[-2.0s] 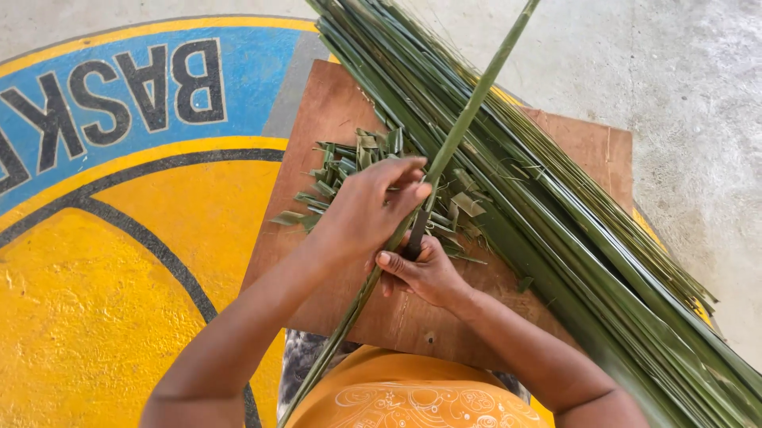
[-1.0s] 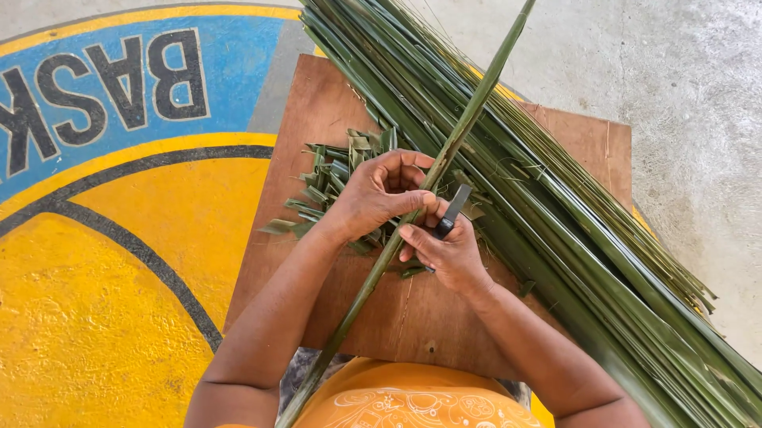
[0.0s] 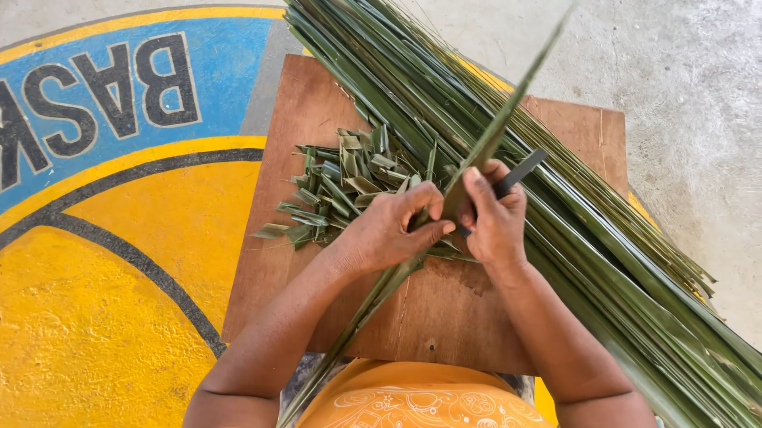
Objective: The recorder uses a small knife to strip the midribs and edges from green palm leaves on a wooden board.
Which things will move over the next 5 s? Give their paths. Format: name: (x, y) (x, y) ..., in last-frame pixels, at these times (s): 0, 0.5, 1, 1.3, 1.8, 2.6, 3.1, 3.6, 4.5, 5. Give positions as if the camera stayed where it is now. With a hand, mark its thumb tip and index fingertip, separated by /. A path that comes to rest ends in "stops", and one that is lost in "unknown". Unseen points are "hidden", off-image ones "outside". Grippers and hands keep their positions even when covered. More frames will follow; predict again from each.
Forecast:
small black knife: (506, 182) (490, 189) (486, 182) (459, 184) (455, 195) (450, 196) (441, 204) (442, 204) (443, 206) (452, 188)
long green palm leaf: (438, 220) (425, 214) (422, 207) (410, 196) (409, 192) (398, 188) (399, 189) (400, 189) (405, 192) (416, 200)
left hand: (448, 231)/(428, 215) (421, 190)/(421, 169) (431, 197)/(431, 177) (424, 189)/(426, 169) (419, 192)/(434, 174) (420, 189)/(419, 164) (418, 186)/(415, 167) (421, 190)/(418, 166) (419, 192)/(422, 166) (431, 206)/(418, 189)
right hand: (470, 177)/(464, 169) (452, 184)/(451, 194) (460, 174)/(453, 183) (459, 179)/(440, 162) (457, 183)/(439, 177) (462, 188)/(434, 179) (448, 199)/(438, 173) (450, 193)/(427, 176) (451, 207)/(443, 175) (443, 191)/(457, 139)

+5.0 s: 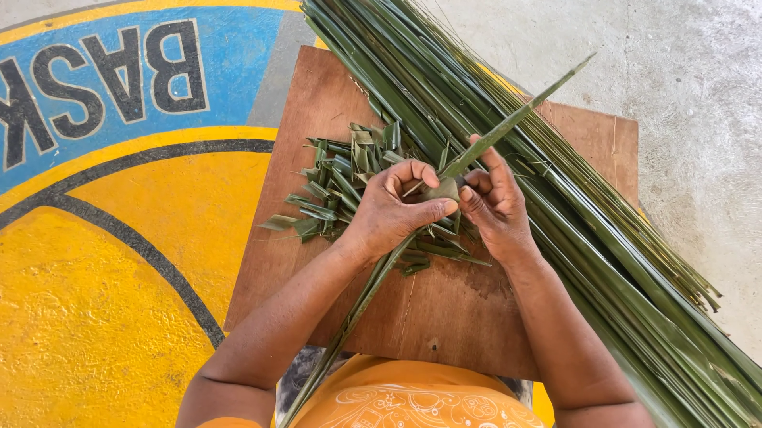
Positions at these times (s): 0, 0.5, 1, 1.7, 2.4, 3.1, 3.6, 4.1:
small black knife: (467, 190) (514, 149) (624, 136) (462, 196) (468, 198) (511, 175) (510, 174) (461, 203)
long green palm leaf: (431, 200) (431, 204) (383, 188) (426, 204) (426, 206) (445, 224) (449, 214) (432, 205)
narrow palm leaf strip: hidden (504, 148) (541, 165) (430, 280) stops
left hand: (447, 207)/(434, 189) (452, 213)/(435, 195) (412, 171)/(391, 159) (444, 193)/(434, 188) (441, 196)/(429, 184) (436, 183)/(471, 219) (452, 202)/(462, 204) (441, 184)/(440, 183)
right hand: (459, 193)/(474, 140) (504, 161)/(519, 127) (625, 137)/(647, 110) (469, 198)/(459, 164) (482, 190)/(459, 169) (488, 179)/(481, 178) (518, 171)/(491, 155) (468, 205)/(449, 180)

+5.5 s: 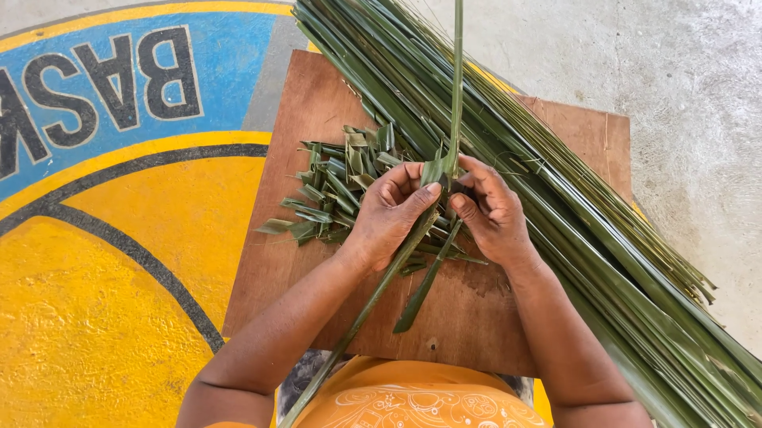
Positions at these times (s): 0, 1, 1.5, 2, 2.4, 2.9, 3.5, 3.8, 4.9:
small black knife: (462, 190) (474, 190) (468, 193) (476, 184) (475, 180) (533, 155) (572, 171) (490, 161) (471, 194)
long green palm leaf: (431, 204) (434, 208) (436, 212) (445, 217) (442, 215) (465, 249) (399, 191) (395, 196) (411, 226)
left hand: (435, 186)/(440, 174) (429, 179)/(438, 185) (436, 184)/(443, 189) (447, 196)/(452, 202) (461, 213)/(456, 210) (487, 255)/(476, 252) (428, 175)/(413, 180) (426, 172)/(416, 177) (441, 200)/(431, 198)
right hand: (451, 200)/(457, 158) (460, 193)/(471, 150) (458, 204)/(465, 161) (482, 190)/(472, 165) (475, 192)/(470, 166) (533, 158)/(531, 135) (600, 140)/(609, 116) (497, 169)/(491, 144) (469, 192)/(465, 164)

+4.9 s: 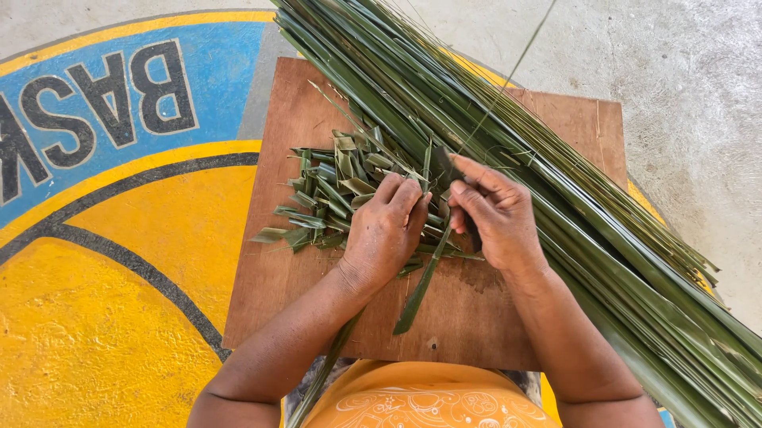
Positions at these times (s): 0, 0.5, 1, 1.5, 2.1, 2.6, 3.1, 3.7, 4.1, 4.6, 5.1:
small black knife: (458, 190) (581, 152) (484, 188) (482, 180) (611, 145) (454, 180) (484, 169) (436, 192) (441, 194) (438, 184) (485, 169)
long green palm leaf: (399, 226) (398, 225) (394, 223) (395, 223) (398, 224) (403, 216) (422, 230) (402, 215) (405, 219) (402, 218) (395, 218)
left hand: (428, 199)/(417, 197) (430, 205)/(422, 199) (420, 196)/(412, 189) (419, 202)/(418, 189) (422, 204)/(416, 194) (426, 183)/(429, 196) (437, 225)/(435, 221) (409, 173)/(417, 174) (425, 191)/(428, 181) (420, 188)/(425, 182) (412, 189)/(411, 185)
right hand: (457, 189)/(451, 161) (584, 138)/(596, 108) (482, 183)/(475, 145) (478, 172)/(476, 148) (611, 133)/(620, 100) (457, 184)/(446, 154) (490, 166)/(482, 149) (443, 195)/(434, 177) (452, 189)/(433, 169) (443, 191)/(442, 174) (478, 167)/(478, 141)

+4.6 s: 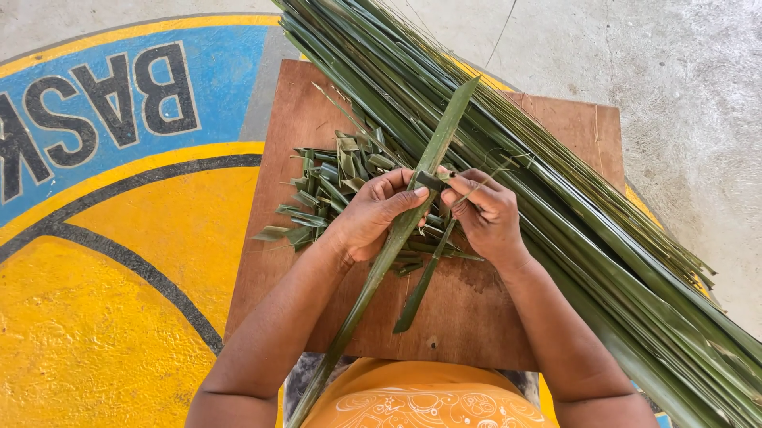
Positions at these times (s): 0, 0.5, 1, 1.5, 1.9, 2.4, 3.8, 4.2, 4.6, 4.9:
small black knife: (441, 187) (487, 172) (469, 181) (452, 188) (444, 189) hidden (485, 192) (477, 194) (468, 195) (462, 196)
long green palm leaf: (405, 220) (398, 220) (408, 221) (407, 211) (407, 213) (410, 216) (424, 230) (436, 231) (408, 224) (418, 220)
left hand: (423, 191)/(428, 185) (415, 192)/(414, 187) (424, 186)/(440, 205) (425, 199)/(425, 191) (430, 190)/(433, 185) (431, 193)/(431, 200) (443, 211)/(437, 222) (447, 209)/(448, 233) (427, 187)/(434, 201) (427, 188)/(425, 197)
right hand: (446, 194)/(445, 177) (480, 170)/(481, 145) (465, 188)/(447, 182) (467, 185)/(452, 162) (457, 189)/(445, 170) (453, 195)/(438, 195) (483, 202)/(457, 160) (464, 184)/(469, 186) (483, 189)/(480, 188) (439, 201)/(439, 208)

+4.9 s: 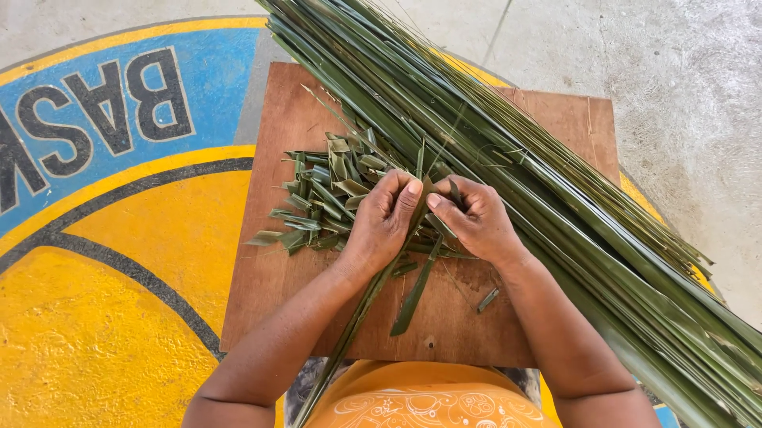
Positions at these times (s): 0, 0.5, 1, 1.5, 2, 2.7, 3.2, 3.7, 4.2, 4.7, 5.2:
small black knife: (455, 194) (457, 192) (439, 193) (453, 195) (468, 198) (479, 187) (443, 193) (444, 190) (496, 160) (475, 166) (467, 177)
left hand: (419, 187)/(417, 197) (419, 195)/(412, 190) (420, 191)/(420, 194) (428, 202)/(431, 207) (420, 190)/(416, 196) (422, 191)/(421, 202) (422, 193)/(427, 210) (420, 188)/(428, 207) (423, 193)/(432, 211) (424, 200)/(439, 206) (432, 213)/(430, 208)
right hand: (432, 200)/(432, 206) (465, 175)/(436, 170) (443, 193)/(426, 194) (449, 203)/(433, 186) (461, 217)/(439, 174) (465, 196)/(452, 186) (452, 193)/(426, 177) (439, 193)/(454, 141) (495, 165)/(497, 136) (472, 177)/(467, 144) (470, 181)/(462, 160)

